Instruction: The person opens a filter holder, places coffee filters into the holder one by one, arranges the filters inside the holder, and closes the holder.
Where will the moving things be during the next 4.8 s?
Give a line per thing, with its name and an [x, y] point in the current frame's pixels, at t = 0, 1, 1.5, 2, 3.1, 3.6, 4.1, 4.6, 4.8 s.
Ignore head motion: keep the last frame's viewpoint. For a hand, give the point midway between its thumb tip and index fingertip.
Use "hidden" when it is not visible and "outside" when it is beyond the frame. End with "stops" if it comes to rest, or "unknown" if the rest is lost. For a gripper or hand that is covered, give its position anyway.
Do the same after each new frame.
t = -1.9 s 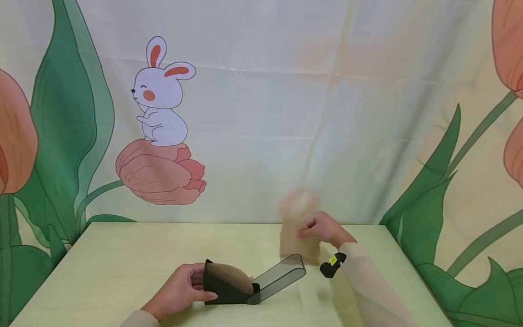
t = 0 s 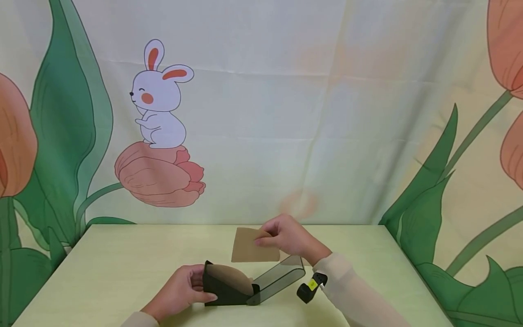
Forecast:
brown paper coffee filter: [253, 246] [245, 255] [240, 259] [234, 265] [228, 270] [227, 273] [228, 278] stops
right hand: [251, 236] [244, 244] [239, 247] [234, 253] [231, 258] [230, 262] [232, 267] stops

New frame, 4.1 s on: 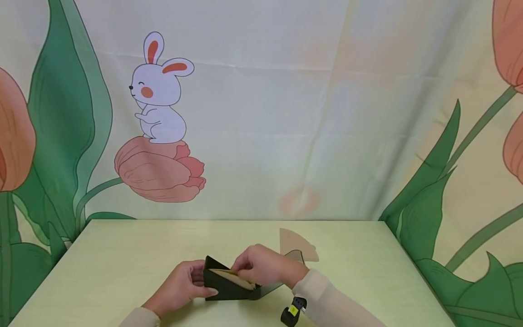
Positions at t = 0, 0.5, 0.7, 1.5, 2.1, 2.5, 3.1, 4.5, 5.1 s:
right hand: [233, 263] [232, 268] [231, 267] [232, 264] [247, 246] [268, 223] [283, 226] [285, 232] [284, 233]

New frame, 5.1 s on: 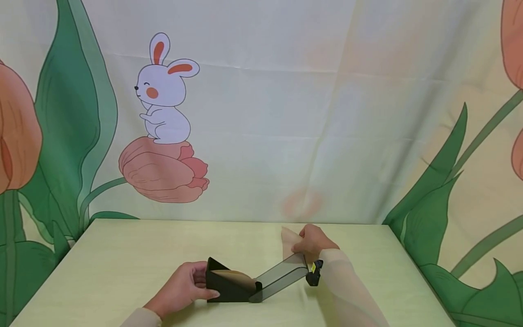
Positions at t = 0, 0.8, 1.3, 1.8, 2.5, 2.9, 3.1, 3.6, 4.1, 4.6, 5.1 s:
brown paper coffee filter: [295, 244] [295, 244] [295, 243] [294, 242] [291, 238] [283, 237] [277, 238] [266, 239] [254, 246] [247, 253] [244, 258]
right hand: [287, 235] [286, 235] [287, 234] [285, 231] [284, 228] [276, 228] [271, 228] [262, 229] [252, 234] [245, 239] [242, 244]

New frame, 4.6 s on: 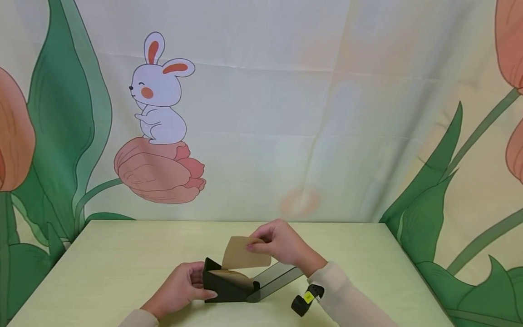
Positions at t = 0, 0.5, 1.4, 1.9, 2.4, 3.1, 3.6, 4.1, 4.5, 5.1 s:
brown paper coffee filter: [244, 253] [240, 258] [233, 265] [229, 266] [228, 270] [227, 275] [227, 276] [228, 276] hidden hidden
right hand: [242, 240] [239, 244] [232, 252] [230, 255] [230, 260] [231, 265] [231, 264] [231, 265] [245, 257] [279, 254]

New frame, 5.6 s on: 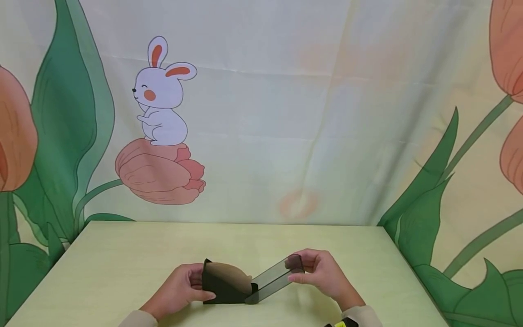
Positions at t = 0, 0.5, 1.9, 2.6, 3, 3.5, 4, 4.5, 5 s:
translucent hinged filter holder lid: [275, 278] [275, 278] [258, 273] [256, 273] [266, 273] [257, 273] [246, 274] [241, 276] [233, 276]
right hand: [279, 258] [280, 258] [252, 247] [249, 246] [264, 249] [249, 247] [235, 248] [224, 249] [216, 253]

